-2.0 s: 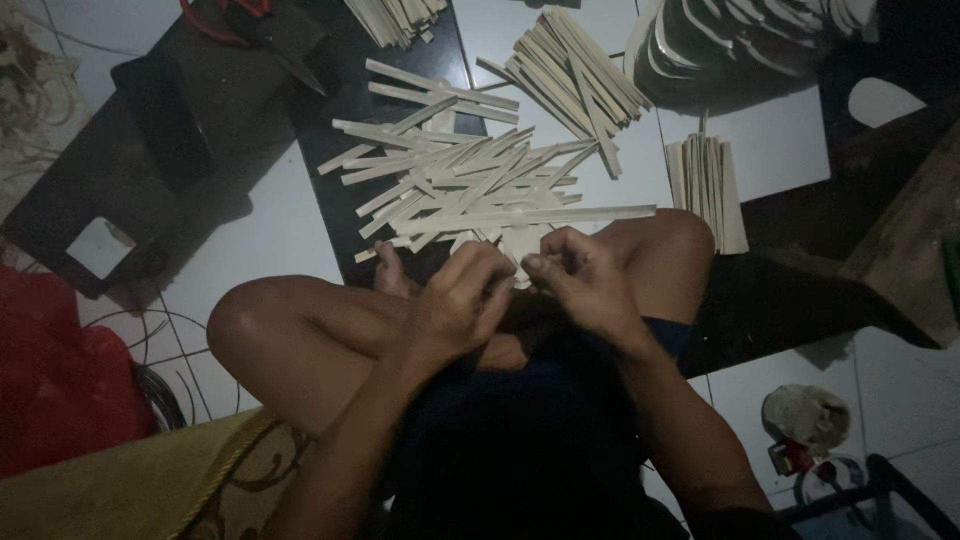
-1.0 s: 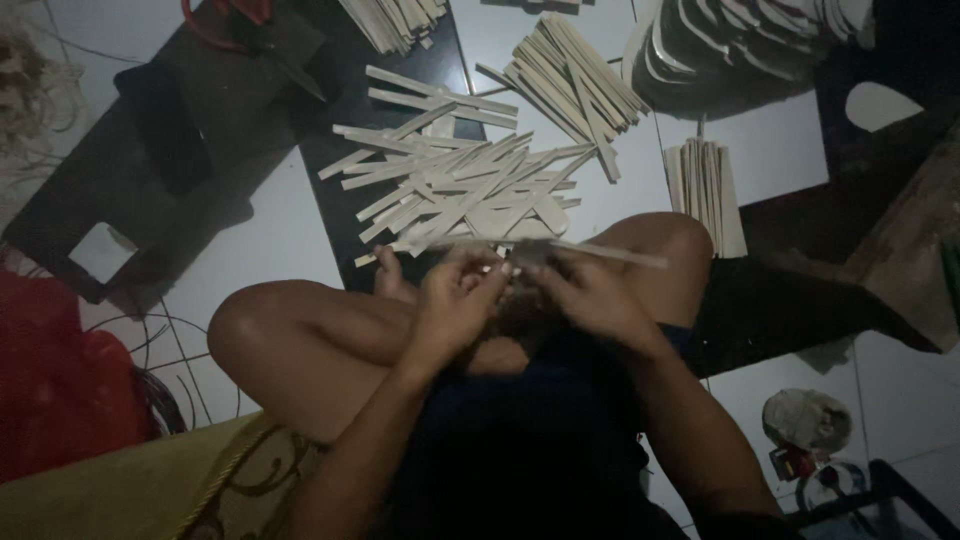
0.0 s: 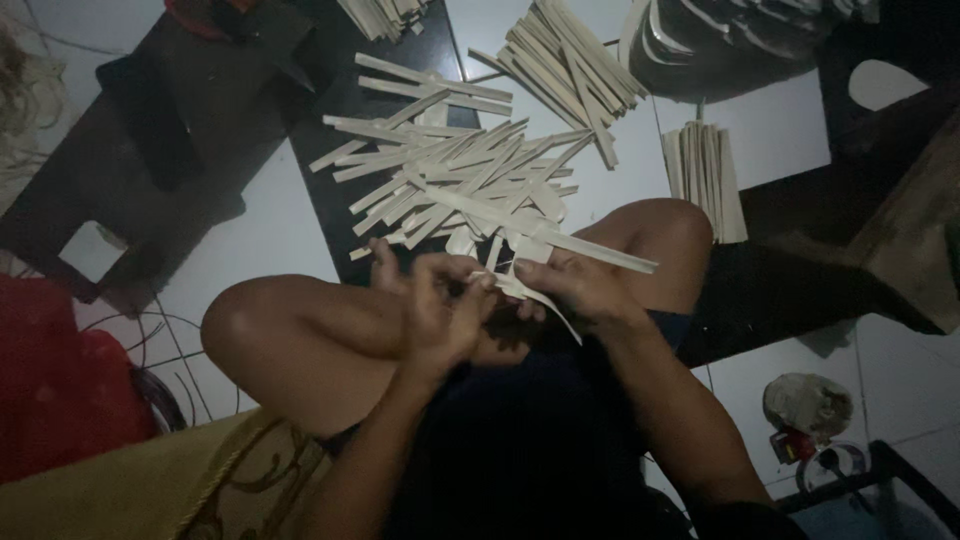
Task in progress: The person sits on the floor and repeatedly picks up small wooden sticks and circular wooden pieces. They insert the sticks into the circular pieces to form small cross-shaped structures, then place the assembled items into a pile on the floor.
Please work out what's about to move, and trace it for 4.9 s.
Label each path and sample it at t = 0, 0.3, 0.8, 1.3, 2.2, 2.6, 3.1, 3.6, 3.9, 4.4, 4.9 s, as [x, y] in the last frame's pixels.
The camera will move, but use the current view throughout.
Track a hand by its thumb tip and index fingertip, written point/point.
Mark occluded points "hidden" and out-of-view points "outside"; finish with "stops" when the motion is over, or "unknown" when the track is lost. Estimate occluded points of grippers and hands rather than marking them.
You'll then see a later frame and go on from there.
oval wooden piece with inserted strips: [526, 256] [522, 262] [528, 270] [503, 255] [502, 238] [504, 239] [520, 236] [493, 238] [423, 226] [413, 206] [446, 222]
thin flat wooden strip: [591, 106] [591, 106] [591, 106] [591, 106] [591, 106] [591, 106] [591, 106] [591, 106] [591, 106] [571, 73] [530, 198]
left hand: [491, 278]/[467, 266] [484, 287]/[470, 263] [491, 291]/[492, 292] [455, 279]/[463, 253] [471, 261]/[494, 252] [463, 259]/[493, 259] [483, 269]/[507, 259] [408, 255]/[442, 238] [397, 232]/[416, 227] [412, 221]/[419, 218] [447, 251]/[448, 234]
right hand: [520, 264]/[510, 273] [514, 277]/[507, 270] [515, 305]/[510, 267] [534, 294]/[528, 291] [505, 262]/[500, 248] [511, 263]/[504, 257] [516, 244]/[507, 243] [487, 243]/[477, 246] [477, 249]/[475, 231] [567, 102]/[579, 98] [522, 216]/[506, 192]

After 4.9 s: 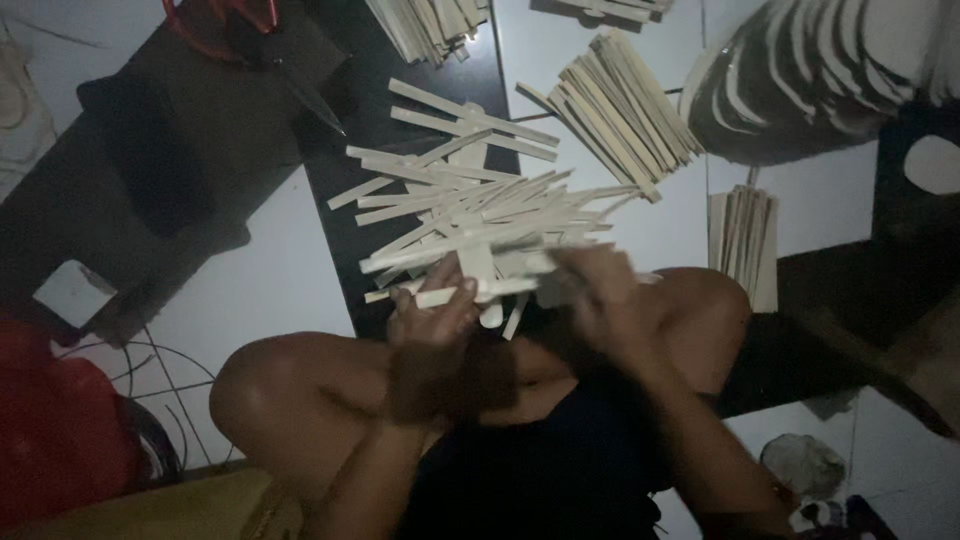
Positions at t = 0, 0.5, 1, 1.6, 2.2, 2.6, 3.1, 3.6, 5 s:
oval wooden piece with inserted strips: [477, 266] [504, 314] [519, 344] [531, 365] [535, 372] [540, 366] [543, 365] [546, 374] [552, 379]
thin flat wooden strip: [593, 274] [649, 351] [622, 387] [589, 379] [587, 382] [582, 366] [588, 373] [591, 361] [604, 368]
left hand: [475, 297]/[479, 280] [487, 327]/[491, 300] [510, 342]/[517, 324] [526, 360]/[528, 348] [533, 373]/[533, 351] [534, 368]/[539, 338] [533, 363]/[536, 333] [541, 374]/[540, 355] [549, 370]/[545, 352]
right hand: [568, 275]/[556, 249] [569, 336]/[572, 312] [556, 364]/[560, 343] [560, 369]/[556, 361] [558, 369]/[549, 352] [548, 349]/[557, 328] [558, 355]/[555, 337] [565, 364]/[553, 347] [568, 364]/[556, 338]

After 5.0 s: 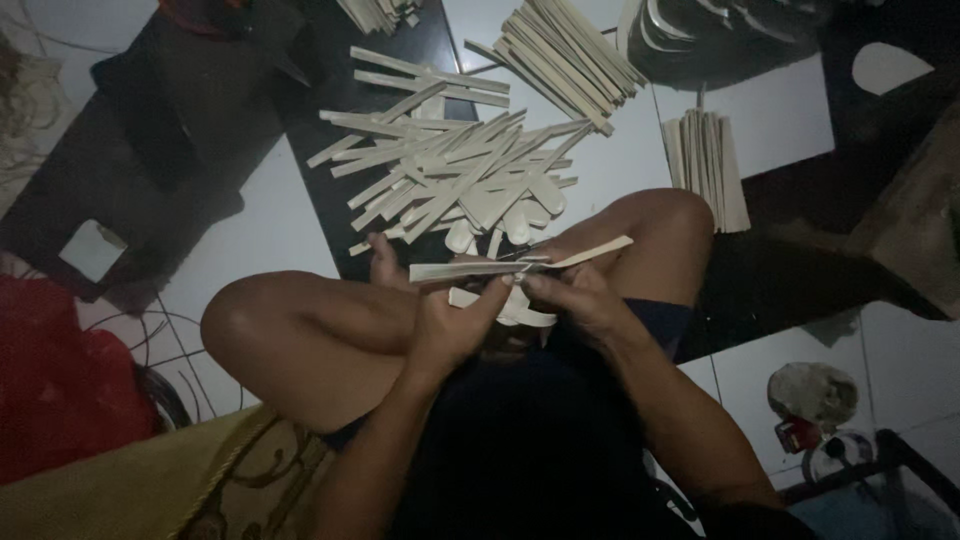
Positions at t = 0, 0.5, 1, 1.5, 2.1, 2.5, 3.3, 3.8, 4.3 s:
left hand: [506, 280]/[502, 267] [519, 292]/[518, 284] [502, 276]/[500, 267] [505, 288]/[508, 272] [513, 285]/[516, 279] [512, 280]/[512, 282] [511, 290]/[506, 267] [515, 300]/[511, 279] [502, 292]/[503, 279]
right hand: [529, 281]/[521, 266] [541, 291]/[529, 274] [533, 269]/[521, 256] [535, 276]/[535, 270] [535, 283]/[520, 270] [541, 284]/[521, 277] [545, 290]/[531, 278] [531, 297]/[530, 289] [531, 294]/[526, 291]

